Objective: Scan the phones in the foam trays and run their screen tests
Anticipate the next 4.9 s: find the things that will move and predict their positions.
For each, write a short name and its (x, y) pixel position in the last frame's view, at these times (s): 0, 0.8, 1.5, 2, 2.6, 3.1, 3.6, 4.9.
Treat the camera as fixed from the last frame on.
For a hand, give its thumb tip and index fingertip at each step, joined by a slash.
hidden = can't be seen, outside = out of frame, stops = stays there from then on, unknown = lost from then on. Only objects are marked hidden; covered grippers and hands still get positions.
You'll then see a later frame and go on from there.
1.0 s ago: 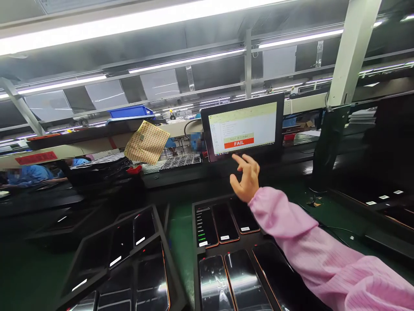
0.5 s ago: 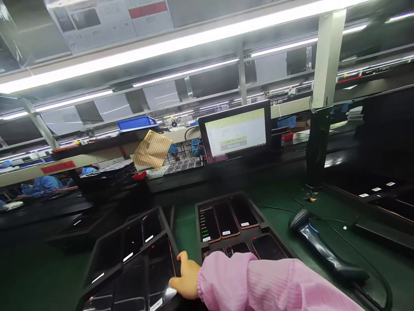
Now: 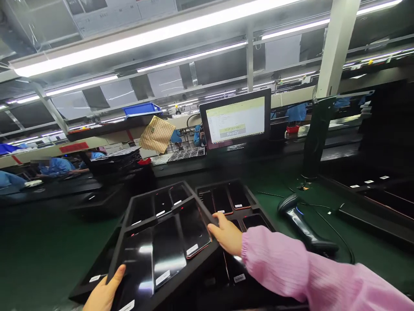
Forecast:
black foam tray of phones: (163, 235) (224, 225) (230, 230) (229, 231) (227, 232) (227, 232) (228, 227) (226, 226)
handheld barcode scanner: (303, 226) (303, 226) (273, 210) (251, 198) (249, 195) (250, 197) (275, 200) (278, 207)
right hand: (209, 226)/(211, 217) (286, 249)/(285, 239) unknown

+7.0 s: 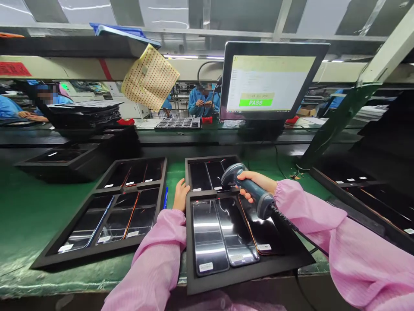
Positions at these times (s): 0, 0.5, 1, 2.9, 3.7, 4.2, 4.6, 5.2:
handheld barcode scanner: (249, 187) (241, 186) (233, 183) (279, 204) (279, 204) (279, 204) (279, 204) hidden
right hand: (237, 179)/(237, 186) (229, 177)/(228, 185) (224, 173)/(222, 180) unknown

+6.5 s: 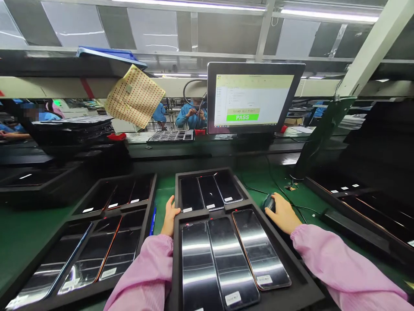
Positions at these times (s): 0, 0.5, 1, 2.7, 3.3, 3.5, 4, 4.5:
handheld barcode scanner: (274, 210) (259, 215) (228, 224) (215, 232) (213, 214) (212, 213) (225, 241) outside

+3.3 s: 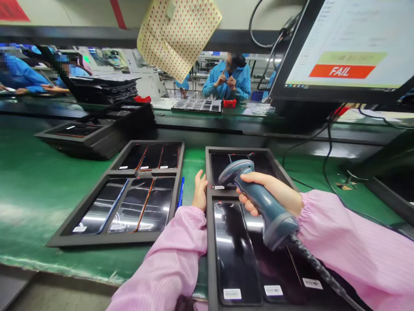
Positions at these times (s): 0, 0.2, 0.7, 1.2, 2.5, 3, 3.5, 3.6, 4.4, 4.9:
black foam tray of phones: (254, 218) (253, 218) (248, 208) (250, 208) (249, 206) (251, 207) (250, 207) (250, 208) (248, 211) (246, 205)
handheld barcode scanner: (260, 199) (259, 197) (280, 234) outside outside outside outside outside (314, 195) (320, 193)
left hand: (207, 179)/(202, 170) (207, 179)/(202, 170) (209, 179)/(202, 168) (215, 184)/(205, 169) (213, 184)/(204, 168) (214, 184)/(204, 168) (213, 184)/(204, 168) (213, 184)/(203, 168) (210, 186)/(202, 170) (208, 185)/(200, 170)
right hand: (239, 178)/(238, 189) (240, 176)/(239, 187) (254, 199)/(249, 218) outside outside outside outside outside (299, 198)/(310, 197) (302, 142)/(301, 138)

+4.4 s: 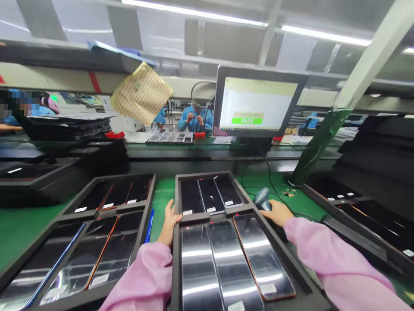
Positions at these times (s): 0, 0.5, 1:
right hand: (259, 210)/(266, 208) (242, 164)/(241, 161) (235, 148)/(234, 147)

